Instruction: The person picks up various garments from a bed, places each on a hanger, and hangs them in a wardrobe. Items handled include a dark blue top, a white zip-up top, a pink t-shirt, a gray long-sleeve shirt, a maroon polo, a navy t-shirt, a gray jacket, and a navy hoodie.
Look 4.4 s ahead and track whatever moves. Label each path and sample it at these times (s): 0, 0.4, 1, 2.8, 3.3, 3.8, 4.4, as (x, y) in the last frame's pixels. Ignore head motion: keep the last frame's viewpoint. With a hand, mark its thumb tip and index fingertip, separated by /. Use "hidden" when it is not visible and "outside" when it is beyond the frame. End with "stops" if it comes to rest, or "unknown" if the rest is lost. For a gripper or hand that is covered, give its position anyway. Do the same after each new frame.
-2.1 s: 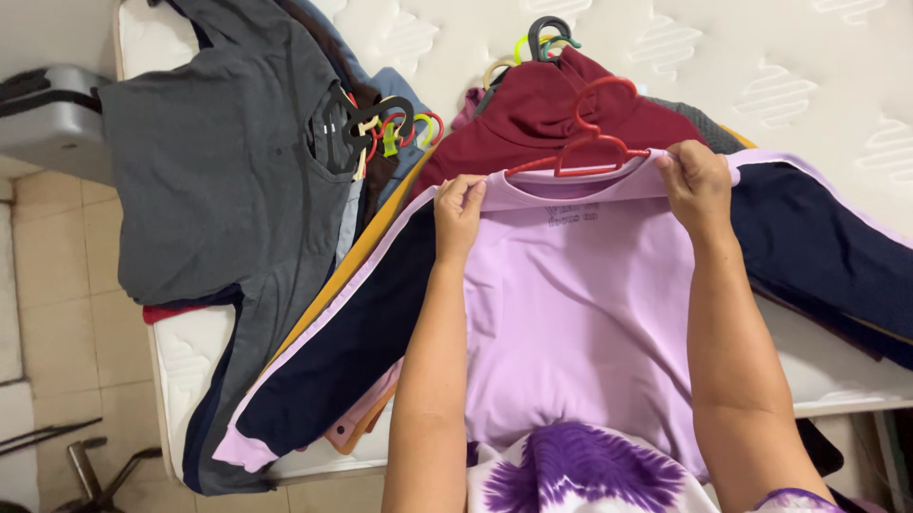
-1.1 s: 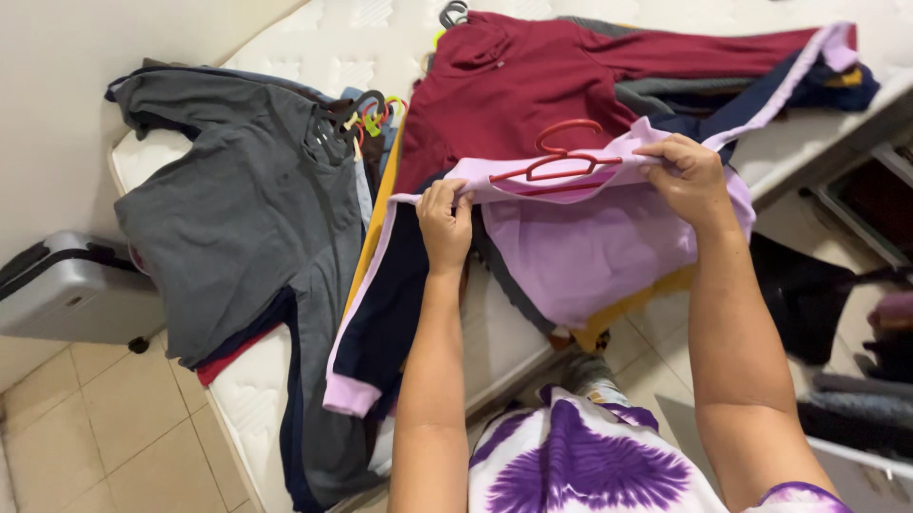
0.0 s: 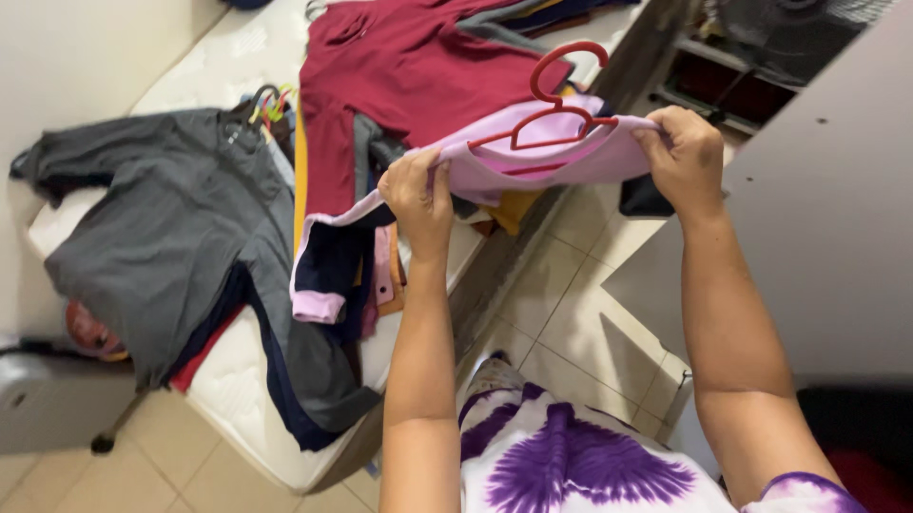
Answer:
pink shirt with navy sleeves on red hanger: (528, 168) (610, 255) (720, 379) hidden hidden outside outside
left hand: (450, 160)/(439, 149) (561, 160)/(560, 147) (729, 238)/(741, 226) unknown
right hand: (638, 128)/(645, 128) (765, 206)/(778, 210) outside unknown

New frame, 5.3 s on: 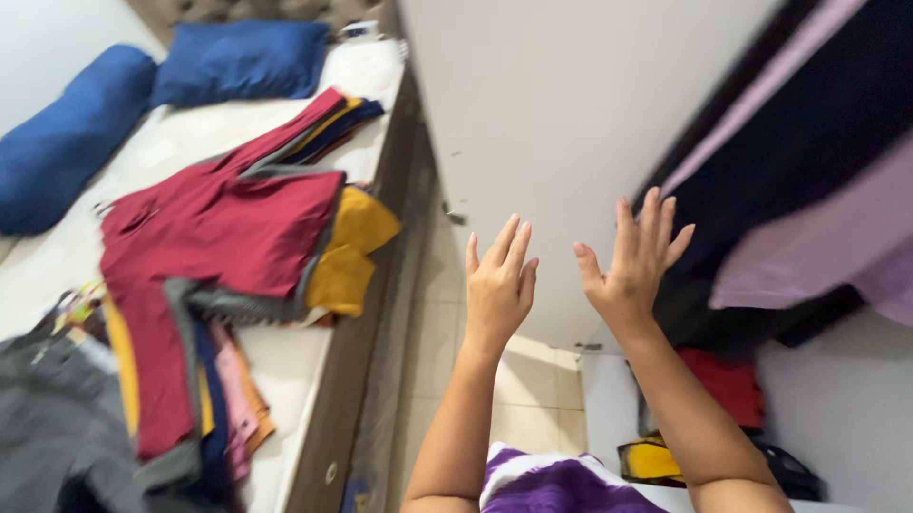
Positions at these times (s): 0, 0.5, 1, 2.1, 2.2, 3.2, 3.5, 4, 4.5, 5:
left hand: (532, 259)/(526, 224) (295, 338)/(271, 313) (123, 495)/(93, 492) outside outside outside outside outside outside outside
right hand: (577, 242)/(625, 198) (351, 294)/(353, 245) (166, 412)/(133, 364) outside outside outside outside outside outside outside

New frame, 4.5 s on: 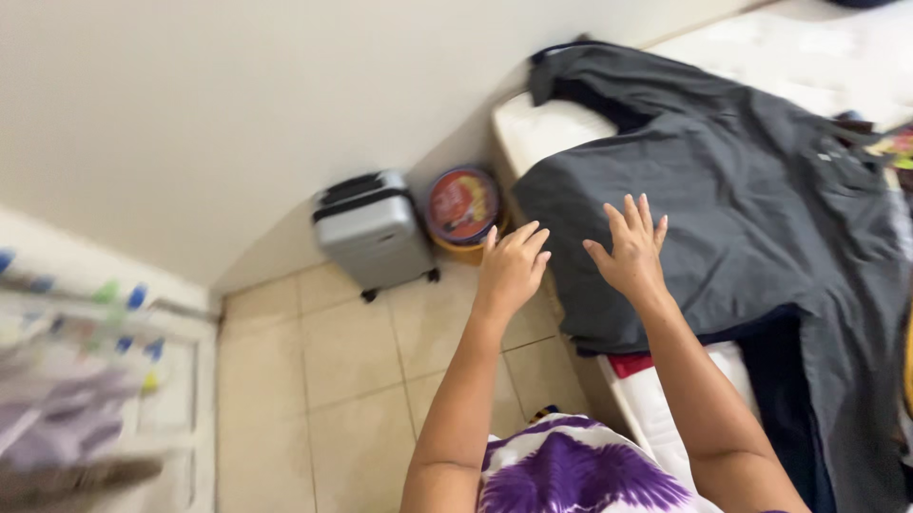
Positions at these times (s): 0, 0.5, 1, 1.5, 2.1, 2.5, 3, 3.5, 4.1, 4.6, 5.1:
gray long-sleeve shirt on black hanger: (699, 221) (699, 221) (699, 221) (699, 221) (675, 212) (680, 192) (678, 158) (626, 160) (558, 293) (513, 482) outside
left hand: (545, 255)/(544, 233) (653, 200)/(663, 182) (687, 168)/(707, 159) (728, 176)/(748, 170) (744, 156)/(755, 148) (748, 139)/(753, 133) (764, 101)/(782, 93) (744, 121)/(750, 119) (703, 300)/(722, 296) outside outside
right hand: (588, 247)/(610, 208) (703, 231)/(740, 206) (725, 228)/(769, 228) (754, 241)/(801, 246) (776, 254)/(816, 261) (799, 245)/(807, 253) (822, 227)/(821, 240) (778, 264)/(794, 272) outside outside outside

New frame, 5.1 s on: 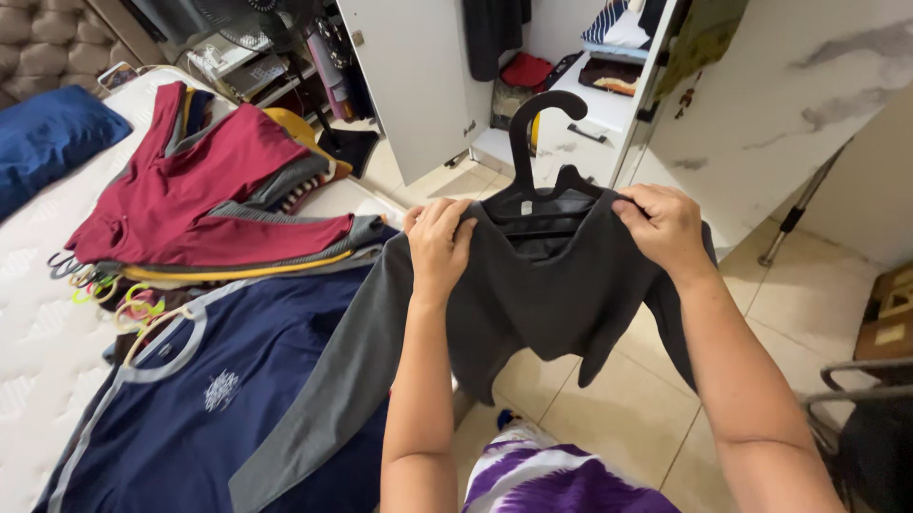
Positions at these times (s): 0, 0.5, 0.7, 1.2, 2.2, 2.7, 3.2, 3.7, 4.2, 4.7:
gray long-sleeve shirt on black hanger: (528, 299) (511, 252) (505, 232) (494, 185) (421, 167) (404, 104) (420, 16) (465, 2) outside outside
left hand: (473, 220)/(468, 204) (466, 164)/(467, 142) (459, 144)/(454, 118) (413, 119)/(411, 123) (340, 132)/(326, 120) (335, 48)/(325, 35) outside outside outside outside
right hand: (615, 205)/(621, 198) (574, 153)/(576, 140) (575, 134)/(564, 117) (515, 83)/(511, 65) (394, 66)/(390, 55) (397, 13)/(403, 3) outside outside outside outside

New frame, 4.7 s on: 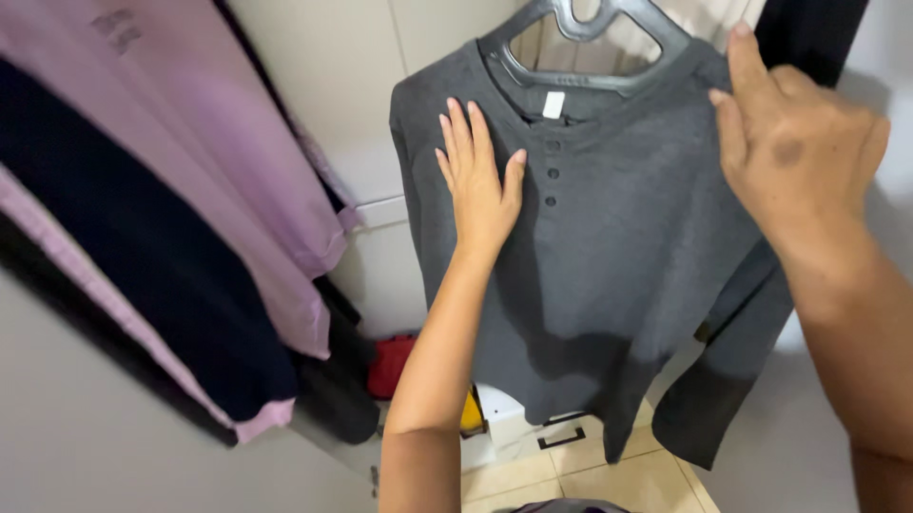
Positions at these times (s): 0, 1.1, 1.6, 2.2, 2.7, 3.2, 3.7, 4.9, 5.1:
gray long-sleeve shirt on black hanger: (592, 242) hidden hidden (675, 132) (668, 134) (628, 146) (579, 147) hidden hidden
left hand: (520, 157)/(470, 107) outside outside (640, 78)/(641, 24) (595, 185)/(587, 169) (584, 275)/(572, 243) (464, 331)/(447, 295) outside outside

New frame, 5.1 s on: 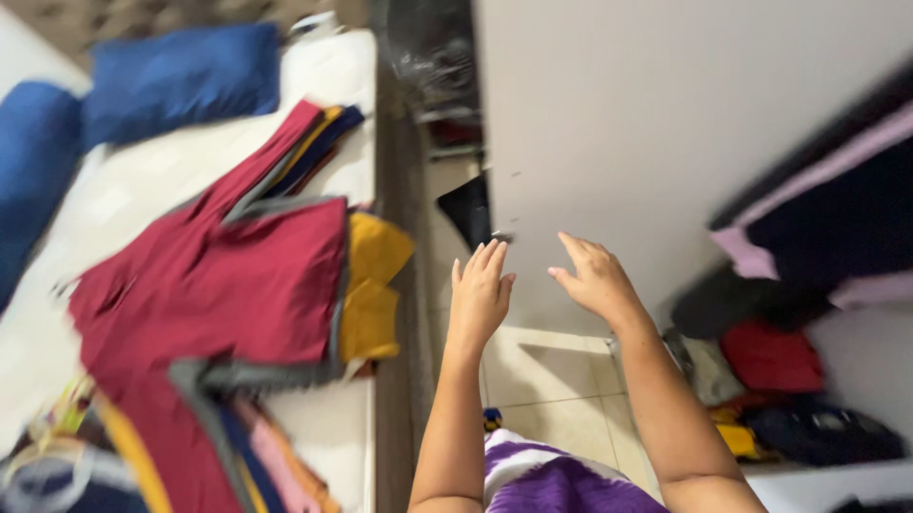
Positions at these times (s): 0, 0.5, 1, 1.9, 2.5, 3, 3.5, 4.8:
maroon long-sleeve polo on black hanger: (214, 292) (214, 292) (214, 292) (214, 292) (202, 304) (212, 286) (174, 261) (393, 253)
left hand: (510, 276)/(501, 245) (345, 308)/(317, 286) (233, 314)/(204, 304) (142, 336)/(117, 342) (137, 361)/(92, 375) (105, 345)/(111, 350) (33, 309)/(36, 306) (288, 263)/(271, 260)
right hand: (551, 271)/(562, 231) (371, 274)/(361, 236) (239, 281)/(219, 250) (160, 280)/(136, 270) (149, 285)/(123, 256) (151, 244)/(158, 234) (154, 164)/(169, 155) (471, 152)/(490, 149)

